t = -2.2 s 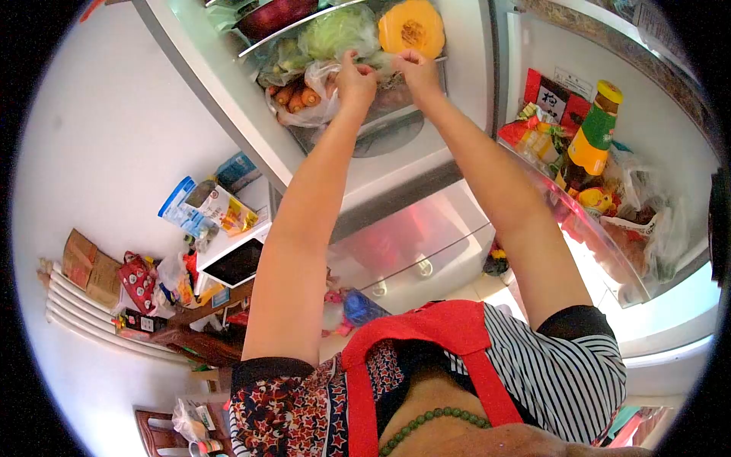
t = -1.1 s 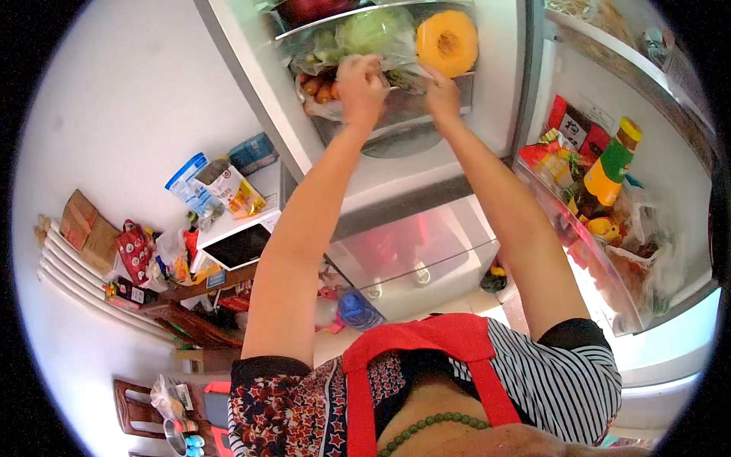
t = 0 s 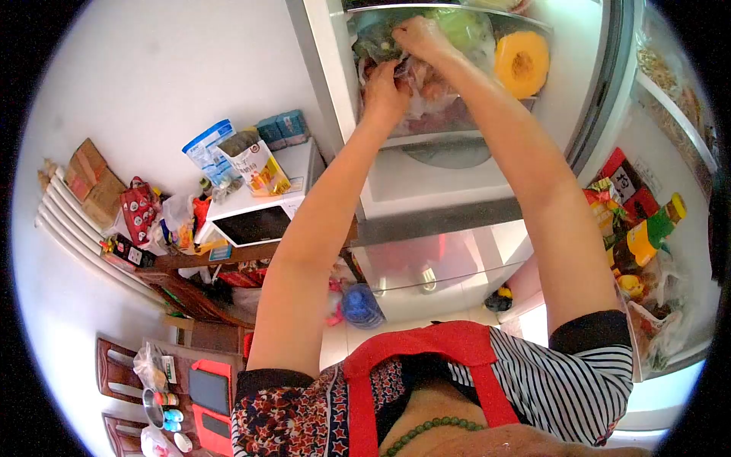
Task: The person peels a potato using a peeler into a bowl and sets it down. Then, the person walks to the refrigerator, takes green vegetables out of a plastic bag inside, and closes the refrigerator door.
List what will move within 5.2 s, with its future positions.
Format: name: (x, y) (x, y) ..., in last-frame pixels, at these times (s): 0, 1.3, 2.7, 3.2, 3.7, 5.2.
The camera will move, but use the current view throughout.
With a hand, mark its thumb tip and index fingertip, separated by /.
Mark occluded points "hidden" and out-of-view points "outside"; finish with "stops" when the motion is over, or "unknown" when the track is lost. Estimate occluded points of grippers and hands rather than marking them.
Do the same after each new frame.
clear plastic bag of green gourds: (379, 39) (388, 51) (392, 62) (395, 60) (403, 85) (450, 187)
left hand: (405, 82)/(392, 57) (403, 105)/(381, 81) (407, 111)/(407, 110) (366, 89)/(379, 84) (380, 105)/(391, 96) (476, 242)/(473, 225)
right hand: (397, 33)/(396, 30) (419, 61)/(426, 44) (426, 34)/(428, 25) (422, 52)/(410, 26) (459, 100)/(464, 71) (497, 175)/(468, 175)

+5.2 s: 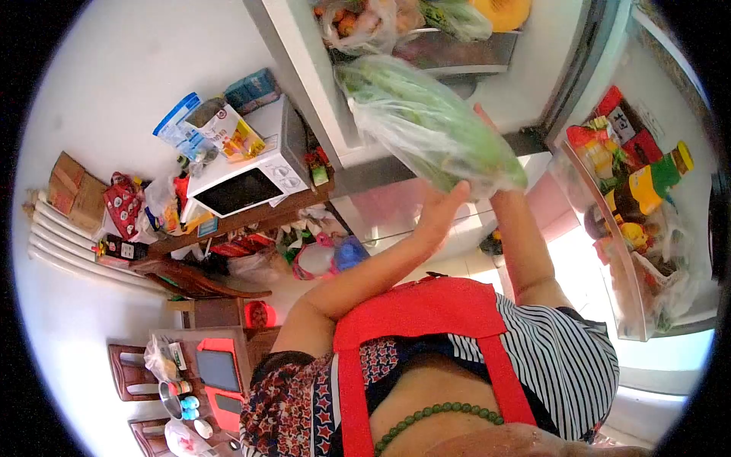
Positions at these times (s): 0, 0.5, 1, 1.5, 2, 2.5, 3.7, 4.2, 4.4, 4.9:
clear plastic bag of green gourds: (428, 123) (450, 87) (458, 90) (459, 87) (462, 91) (468, 92) (446, 99) (442, 94) (450, 92) (450, 95)
left hand: (462, 183)/(459, 165) (439, 111)/(432, 101) (394, 98)/(392, 94) (414, 112)/(409, 116) (387, 109)/(396, 105) (412, 104)/(411, 93) (397, 142)/(387, 138) (380, 113)/(378, 114) (380, 107)/(376, 108) (378, 100)/(374, 69)
right hand: (481, 109)/(448, 110) (527, 106)/(511, 102) (469, 115)/(467, 105) (431, 111)/(421, 97) (434, 104)/(431, 97) (443, 93)/(444, 88) (436, 131)/(423, 126) (477, 113)/(484, 72) (491, 109)/(505, 56) (486, 121)/(485, 107)

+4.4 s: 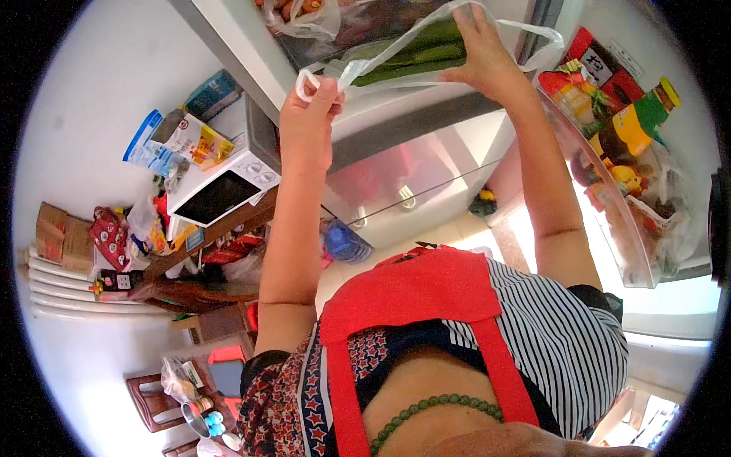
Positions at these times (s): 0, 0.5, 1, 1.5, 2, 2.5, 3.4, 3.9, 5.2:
clear plastic bag of green gourds: (405, 54) (403, 55) (396, 67) (397, 70) (394, 75) (403, 84) (392, 74) (392, 74) (410, 79)
long green gourd: hidden hidden hidden hidden hidden hidden (481, 107) (450, 89) (565, 135)
short cut green gourd piece: hidden hidden hidden hidden hidden (438, 61) (529, 123) (431, 174) (498, 181)
left hand: (330, 81)/(327, 83) (320, 73)/(311, 41) (324, 93)/(318, 57) (329, 93)/(316, 57) (328, 101)/(317, 66) (341, 92)/(330, 62) (417, 163)/(413, 113) (419, 154)/(398, 112) (347, 98)/(325, 47)
right hand: (453, 65)/(459, 8) (448, 77)/(446, 63) (418, 60)/(412, 59) (369, 76)/(360, 75) (380, 75)/(363, 71) (440, 66)/(430, 43) (559, 70)/(540, 51) (418, 126)/(420, 110) (506, 161)/(518, 100)

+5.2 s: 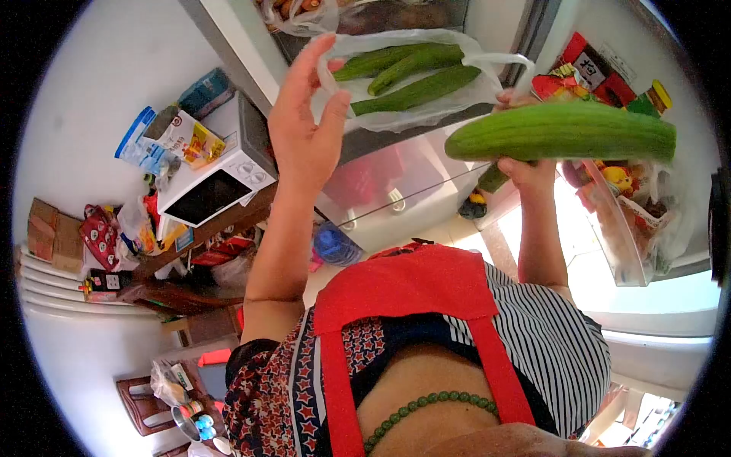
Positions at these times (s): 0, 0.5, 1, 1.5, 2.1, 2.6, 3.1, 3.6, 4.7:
clear plastic bag of green gourds: (408, 78) (400, 75) (401, 82) (408, 89) (402, 208) (409, 227) (417, 225) (395, 208) (391, 227)
long green gourd: (560, 133) (489, 115) (481, 126) (478, 134) (436, 67) (393, 60) (399, 54) stops
short cut green gourd piece: (495, 177) (469, 200) (501, 177) (489, 183) (443, 103) (397, 74) (400, 67) stops
left hand: (346, 94)/(326, 42) (427, 131)/(445, 107) (385, 104)/(391, 96) (333, 57)/(332, 47) (327, 108)/(330, 96) (355, 172)/(356, 163) (385, 170)/(391, 162) (363, 153)/(370, 140) (385, 186)/(396, 181)
right hand: (500, 159)/(513, 100) (448, 184)/(443, 131) (487, 122)/(474, 123) (482, 134)/(472, 129) (441, 54)/(433, 59) (409, 51)/(418, 44) (427, 83)/(419, 68) (429, 137)/(412, 142) (400, 196)/(391, 190)

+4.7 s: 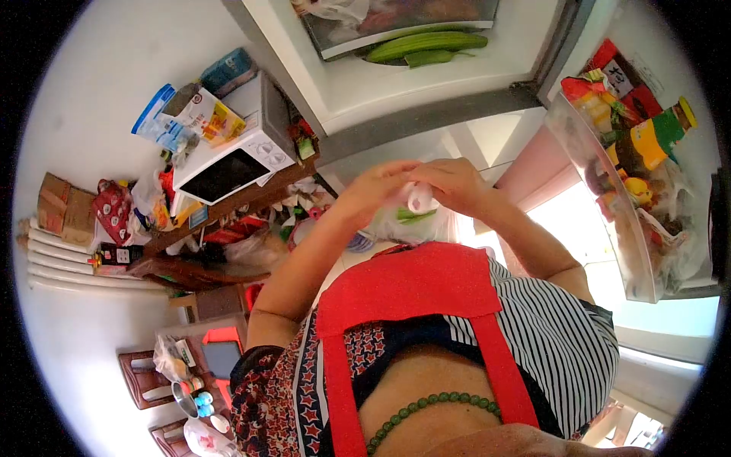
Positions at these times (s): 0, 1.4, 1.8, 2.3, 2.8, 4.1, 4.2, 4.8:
clear plastic bag of green gourds: (411, 217) (402, 207) (399, 213) (436, 183) (443, 131) outside outside outside
left hand: (409, 175)/(420, 171) (358, 158)/(354, 165) (418, 208)/(418, 181) (417, 159)/(421, 154) (400, 38)/(389, 53) outside outside outside
right hand: (423, 186)/(414, 180) (437, 156)/(432, 156) (432, 158)/(427, 172) (492, 139)/(488, 109) (538, 134)/(494, 132) outside outside outside

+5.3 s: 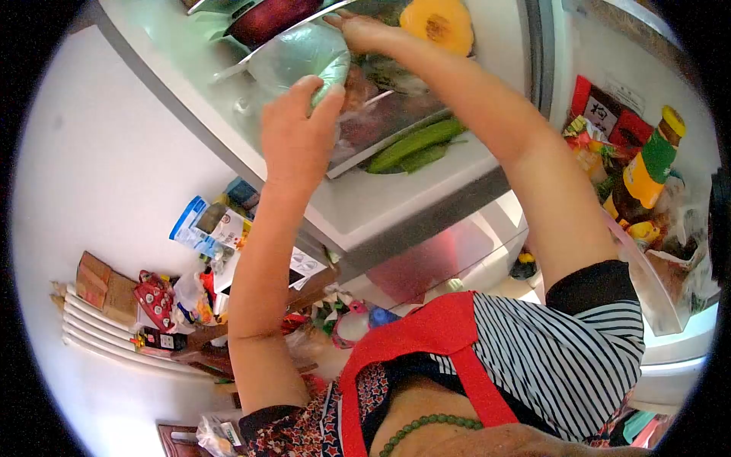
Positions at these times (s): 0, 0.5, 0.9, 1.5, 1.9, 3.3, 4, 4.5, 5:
clear plastic bag of green gourds: (299, 61) (300, 66) (292, 66) (285, 66) (282, 80) (287, 88) (287, 88) hidden hidden
long green gourd: (416, 143) (416, 143) (416, 143) (416, 143) (416, 143) (420, 144) (417, 150) (417, 236) (509, 312)
short cut green gourd piece: (423, 158) (423, 158) (423, 158) (423, 158) (423, 158) (443, 124) (456, 161) (466, 195) (541, 272)
left hand: (328, 111)/(339, 91) (336, 106)/(346, 89) (339, 83)/(345, 69) (323, 73)/(328, 63) (340, 80)/(342, 68) (387, 173)/(373, 155) (396, 172)/(383, 160) (428, 283)/(416, 263) (491, 362)/(496, 350)
right hand: (340, 41)/(323, 25) (350, 38)/(344, 27) (363, 42)/(360, 35) (362, 58)/(355, 42) (379, 66)/(374, 59) (439, 125)/(432, 133) (435, 132)/(433, 136) (452, 215)/(444, 205) (541, 299)/(517, 294)

